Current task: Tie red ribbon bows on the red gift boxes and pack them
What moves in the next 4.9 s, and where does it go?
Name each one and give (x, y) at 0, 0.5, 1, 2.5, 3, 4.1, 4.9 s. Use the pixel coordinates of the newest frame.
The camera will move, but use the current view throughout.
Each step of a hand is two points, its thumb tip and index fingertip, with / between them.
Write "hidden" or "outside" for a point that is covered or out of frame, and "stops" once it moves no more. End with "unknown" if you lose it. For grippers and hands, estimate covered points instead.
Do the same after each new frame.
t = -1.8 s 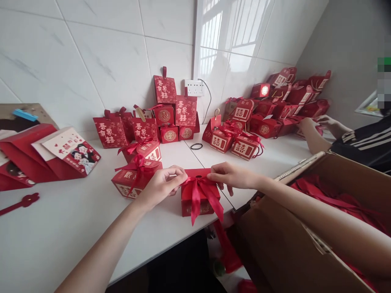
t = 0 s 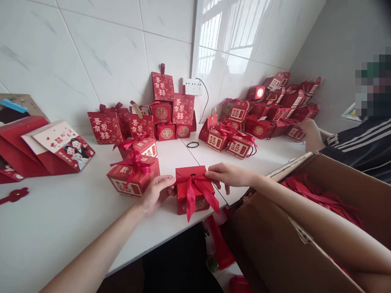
red gift box with gold emblem and ribbon bow: (194, 191) (194, 192) (194, 193) (194, 195) (194, 195) (193, 184) (192, 166)
left hand: (177, 181)/(171, 191) (177, 182)/(170, 191) (176, 181)/(169, 191) (175, 178)/(166, 189) (174, 176)/(167, 188) (174, 175)/(169, 186) (212, 195)/(208, 206)
right hand: (203, 177)/(215, 183) (209, 179)/(217, 185) (206, 183)/(200, 160) (208, 206)/(196, 169) (208, 205)/(196, 169) (206, 201)/(195, 162) (203, 187)/(215, 147)

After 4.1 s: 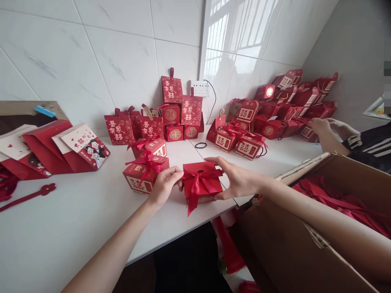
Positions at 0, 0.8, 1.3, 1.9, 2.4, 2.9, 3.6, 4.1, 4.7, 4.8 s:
red gift box with gold emblem and ribbon bow: (202, 182) (203, 164) (204, 165) (206, 167) (209, 168) stops
left hand: (184, 172)/(180, 183) (223, 193)/(219, 203) (227, 191)/(225, 205) (226, 191)/(223, 206) (229, 196)/(225, 213) (228, 196)/(225, 215) (230, 197)/(227, 215) stops
right hand: (215, 199)/(204, 161) (213, 185)/(226, 145) (214, 188)/(227, 146) (217, 194)/(227, 148) (223, 199)/(231, 150) (222, 200)/(232, 152) (222, 202)/(230, 153) stops

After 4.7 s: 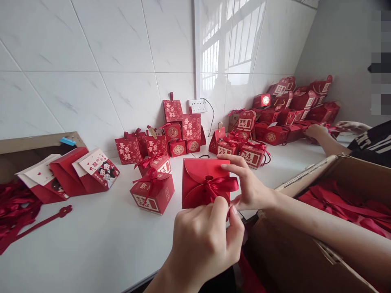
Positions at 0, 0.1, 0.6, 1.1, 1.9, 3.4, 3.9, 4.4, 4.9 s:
red gift box with gold emblem and ribbon bow: (206, 184) (205, 184) (213, 192) (209, 174) (217, 159) outside outside hidden hidden
red gift box with cream double-happiness label and bow: (152, 193) (152, 193) (152, 193) (152, 193) (152, 193) hidden hidden (155, 190) (183, 192)
left hand: (228, 208)/(227, 225) (228, 208)/(227, 225) (238, 226)/(237, 253) (240, 229)/(239, 250) (214, 233)/(219, 208) unknown
right hand: (222, 212)/(221, 166) (223, 212)/(221, 166) (233, 224)/(240, 172) (223, 194)/(227, 156) (231, 145)/(218, 155) outside outside (284, 194)/(278, 183) (186, 206)/(186, 168)

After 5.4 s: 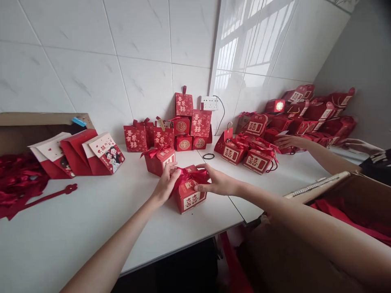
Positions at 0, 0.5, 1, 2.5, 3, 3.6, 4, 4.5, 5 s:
red gift box with cream double-happiness label and bow: (190, 190) (191, 193) (197, 196) (195, 199) (196, 198) stops
left hand: (180, 169)/(178, 165) (184, 176)/(185, 174) (190, 180)/(193, 177) (185, 180)/(191, 176) (188, 178)/(189, 175) (186, 177)/(182, 183) (183, 178)/(175, 186) (178, 177)/(174, 185) (179, 172)/(174, 181)
right hand: (193, 190)/(194, 170) (188, 216)/(178, 194) (184, 212)/(182, 203) (202, 197)/(200, 197) (203, 179)/(210, 180) (203, 172)/(207, 184) (204, 186)/(211, 194) (203, 183)/(207, 190) (205, 175)/(201, 186)

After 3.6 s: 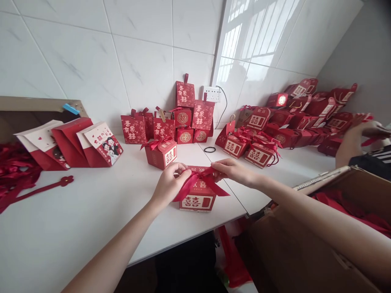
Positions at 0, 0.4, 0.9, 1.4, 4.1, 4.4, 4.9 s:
red gift box with cream double-happiness label and bow: (197, 190) (195, 190) (195, 186) (196, 188) (200, 186) (199, 181) (202, 183)
left hand: (190, 169)/(186, 176) (187, 171)/(179, 178) (182, 169)/(177, 178) (183, 165)/(177, 174) (182, 167)/(179, 173) (198, 167)/(198, 167) (201, 174)/(198, 176)
right hand: (208, 164)/(212, 177) (210, 179)/(216, 187) (208, 175)/(211, 183) (210, 168)/(205, 178) (206, 181)/(205, 179) (189, 203)/(183, 198) (192, 207)/(192, 209)

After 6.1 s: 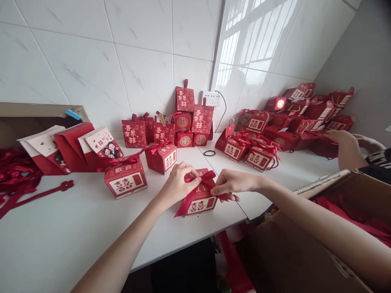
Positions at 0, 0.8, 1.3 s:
left hand: (199, 176)/(197, 180) (190, 170)/(183, 180) (185, 172)/(179, 181)
right hand: (209, 192)/(225, 200) (206, 172)/(215, 183) (209, 176)/(215, 185)

